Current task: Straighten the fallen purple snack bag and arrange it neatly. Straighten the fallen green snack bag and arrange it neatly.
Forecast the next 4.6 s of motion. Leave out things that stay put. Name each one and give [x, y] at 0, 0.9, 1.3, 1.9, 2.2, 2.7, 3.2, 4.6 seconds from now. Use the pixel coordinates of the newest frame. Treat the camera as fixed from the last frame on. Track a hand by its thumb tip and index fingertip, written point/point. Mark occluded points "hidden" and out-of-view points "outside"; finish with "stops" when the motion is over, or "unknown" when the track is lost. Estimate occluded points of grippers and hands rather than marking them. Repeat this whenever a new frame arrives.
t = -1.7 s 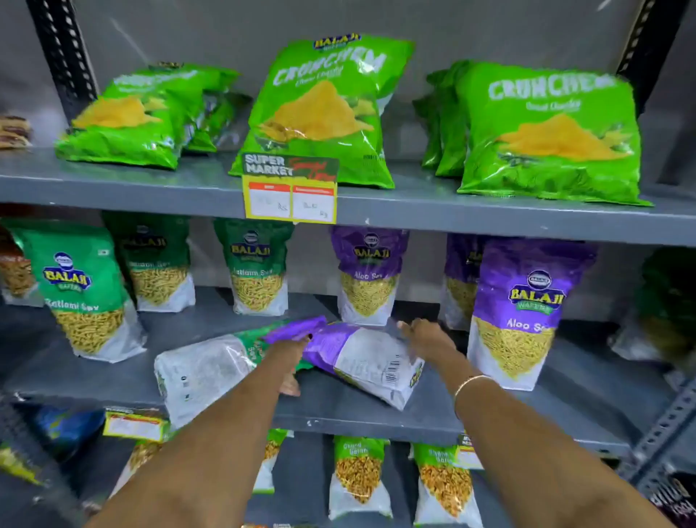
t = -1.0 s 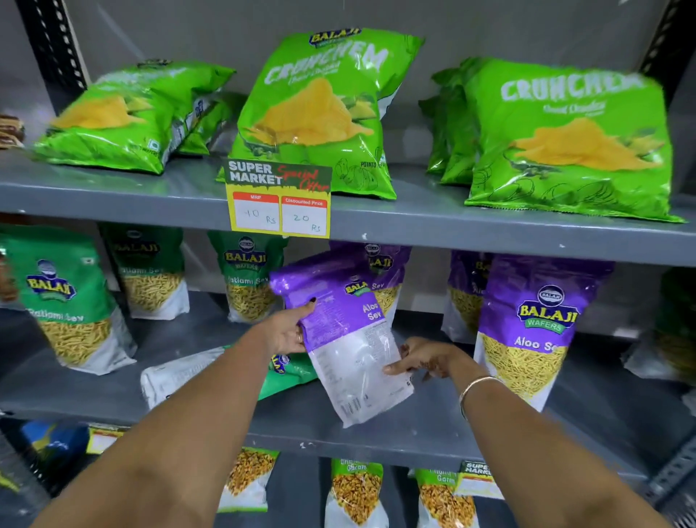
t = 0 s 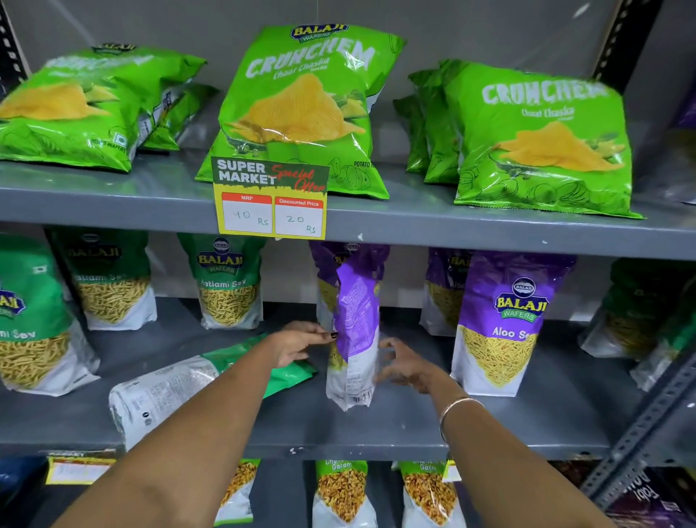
purple Aloo Sev snack bag: [355, 332] [362, 325] [366, 319] stops
green Ratlami Sev snack bag: [201, 383] [201, 383] [215, 390] [165, 380] [160, 328] [168, 312] [176, 319] [205, 312]
left hand: [334, 343]/[333, 334] [349, 345]/[331, 330] [254, 343]/[238, 340] [163, 379]/[151, 380] [161, 359]/[168, 341] [165, 363]/[170, 334] [160, 342]/[170, 334] [111, 374]/[92, 387]
right hand: [370, 384]/[373, 352] [384, 359]/[377, 336] [371, 393]/[376, 403] [238, 351]/[236, 356] [215, 301]/[224, 294] [206, 315]/[214, 312] [207, 357]/[214, 344] [222, 387]/[223, 391]

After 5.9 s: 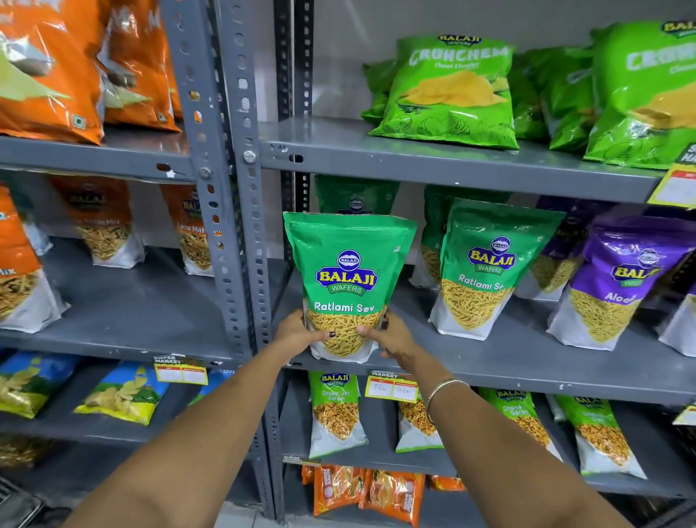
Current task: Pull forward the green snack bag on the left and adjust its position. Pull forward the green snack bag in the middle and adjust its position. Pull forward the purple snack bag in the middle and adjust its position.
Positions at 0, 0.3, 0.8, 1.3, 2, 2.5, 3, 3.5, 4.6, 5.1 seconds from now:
purple Aloo Sev snack bag: [611, 284] [611, 284] [611, 284] [611, 284] [611, 284] [611, 284] [613, 289] [654, 306] [655, 313] [655, 313]
green Ratlami Sev snack bag: [486, 270] [486, 270] [487, 271] [497, 284] [498, 298] stops
green Ratlami Sev snack bag: [347, 287] [346, 287] [323, 292] [323, 292] [323, 292] [323, 292] [323, 292] [323, 292] hidden hidden
purple Aloo Sev snack bag: [683, 316] [683, 316] [683, 316] [683, 316] [683, 316] [683, 316] [683, 316] [683, 316] [683, 316] outside
left hand: [329, 336]/[314, 320] [325, 358]/[305, 349] [461, 322]/[430, 303] [467, 323]/[451, 316] [471, 340]/[445, 330] [518, 380]/[510, 388] [598, 328]/[562, 308] [645, 352]/[588, 333] outside/[689, 379] outside/[673, 332]
right hand: [358, 326]/[371, 310] [373, 328]/[395, 316] [496, 314]/[519, 301] [513, 322]/[494, 306] [517, 342]/[509, 320] [557, 340]/[572, 331] [620, 327]/[611, 316] [657, 358]/[645, 333] outside outside

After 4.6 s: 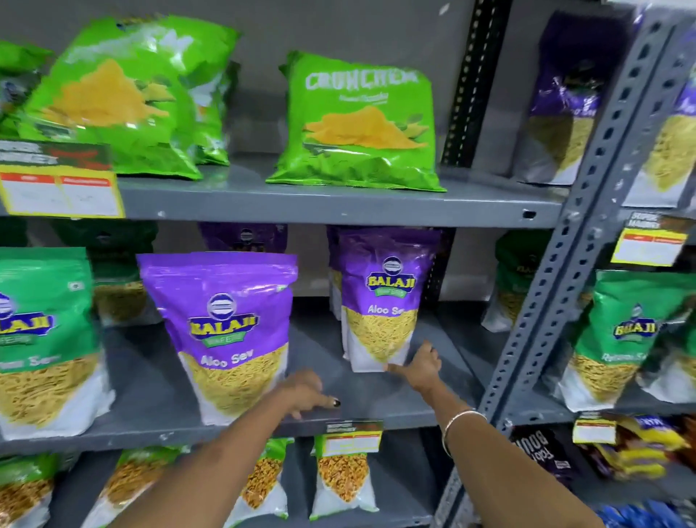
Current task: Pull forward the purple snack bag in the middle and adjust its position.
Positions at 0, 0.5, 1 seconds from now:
purple Aloo Sev snack bag: [384, 299] [385, 298] [397, 321]
left hand: [335, 405]/[318, 402] [382, 364]/[351, 347] [387, 393]/[353, 369]
right hand: [382, 365]/[424, 342] [389, 369]/[394, 340] [405, 398]/[409, 365]

